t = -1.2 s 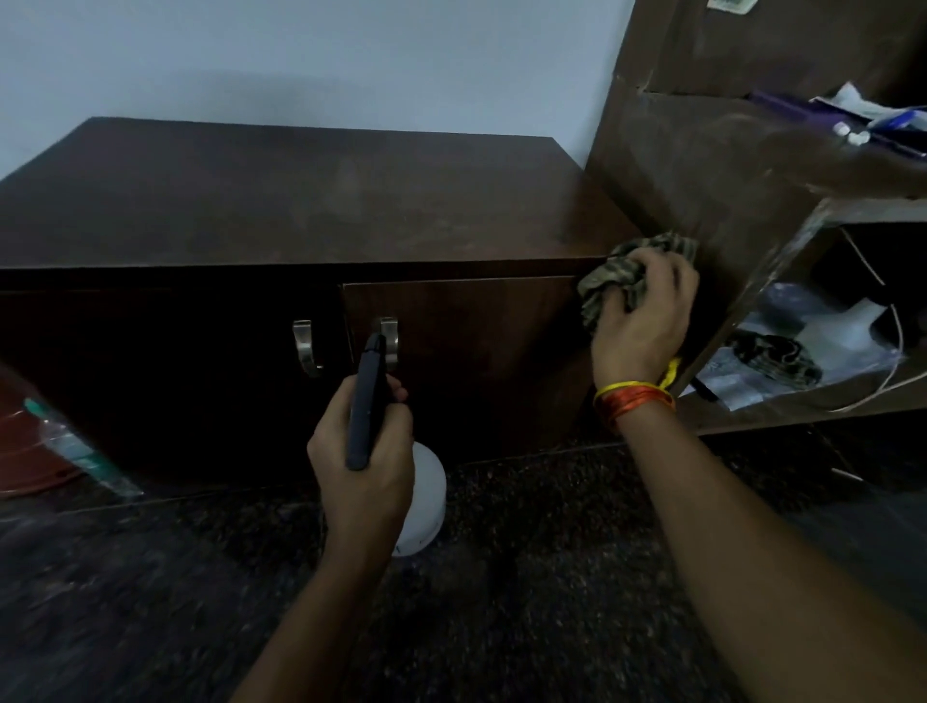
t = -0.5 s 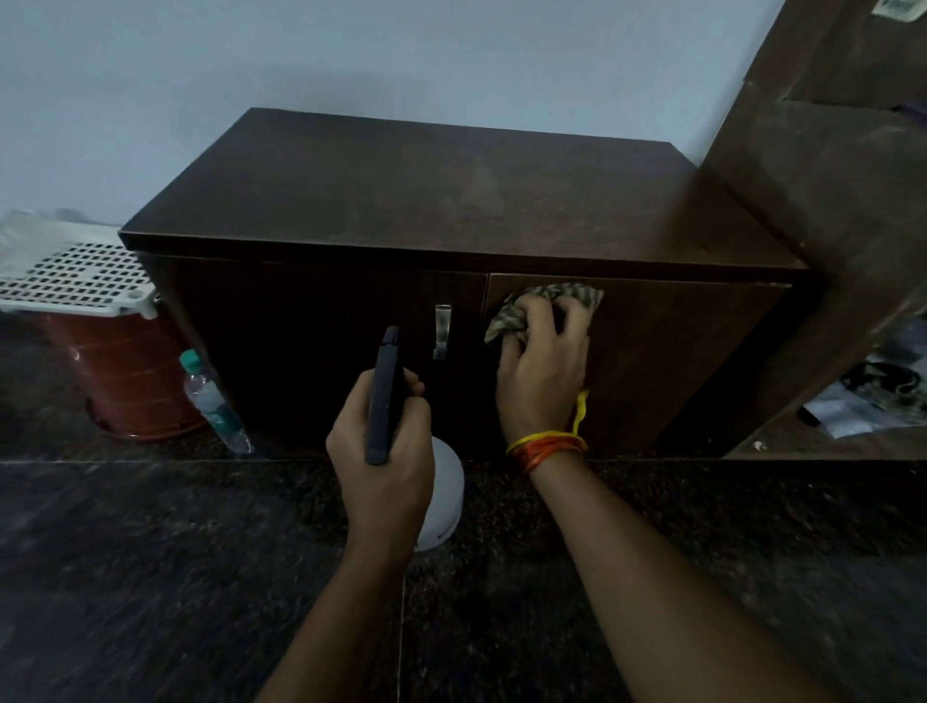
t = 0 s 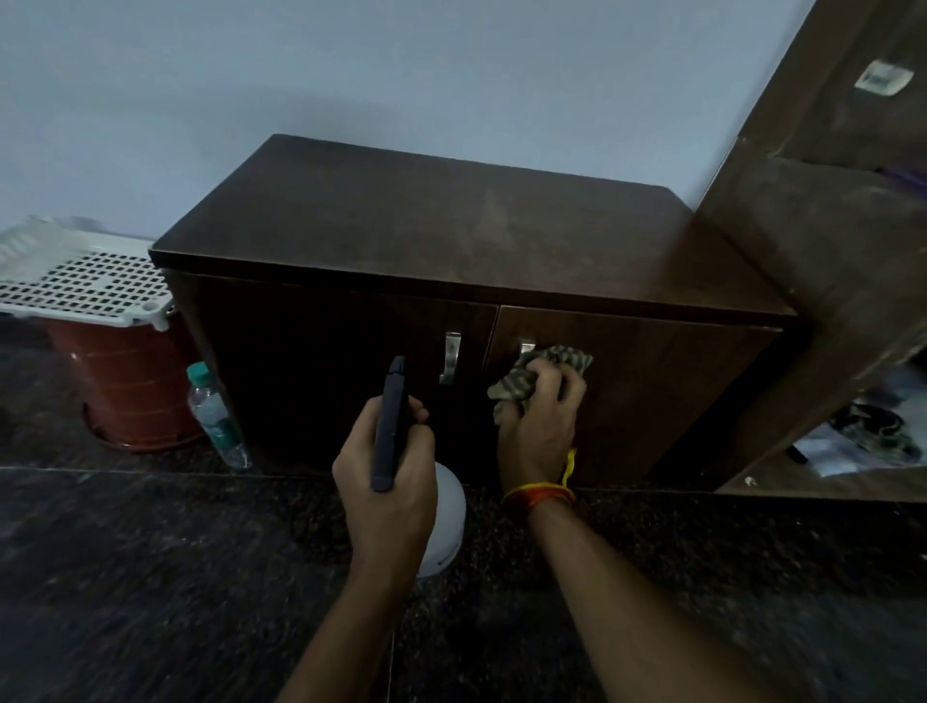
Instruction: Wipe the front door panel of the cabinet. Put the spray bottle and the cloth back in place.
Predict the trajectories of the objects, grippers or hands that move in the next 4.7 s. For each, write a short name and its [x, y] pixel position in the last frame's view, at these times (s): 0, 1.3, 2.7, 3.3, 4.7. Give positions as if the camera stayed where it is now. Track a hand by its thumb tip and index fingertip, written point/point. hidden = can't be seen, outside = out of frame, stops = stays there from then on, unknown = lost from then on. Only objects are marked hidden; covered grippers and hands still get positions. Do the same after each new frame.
white spray bottle with dark trigger head: [417, 483] [370, 466] [222, 52] outside [7, 176]
dark checkered cloth: [536, 374] [450, 392] [409, 115] outside [129, 268]
left hand: [421, 422]/[432, 416] [377, 404]/[385, 401] outside outside [29, 151]/[39, 161]
right hand: [507, 404]/[523, 364] [449, 394]/[466, 367] [410, 95]/[424, 67] outside [117, 253]/[152, 260]

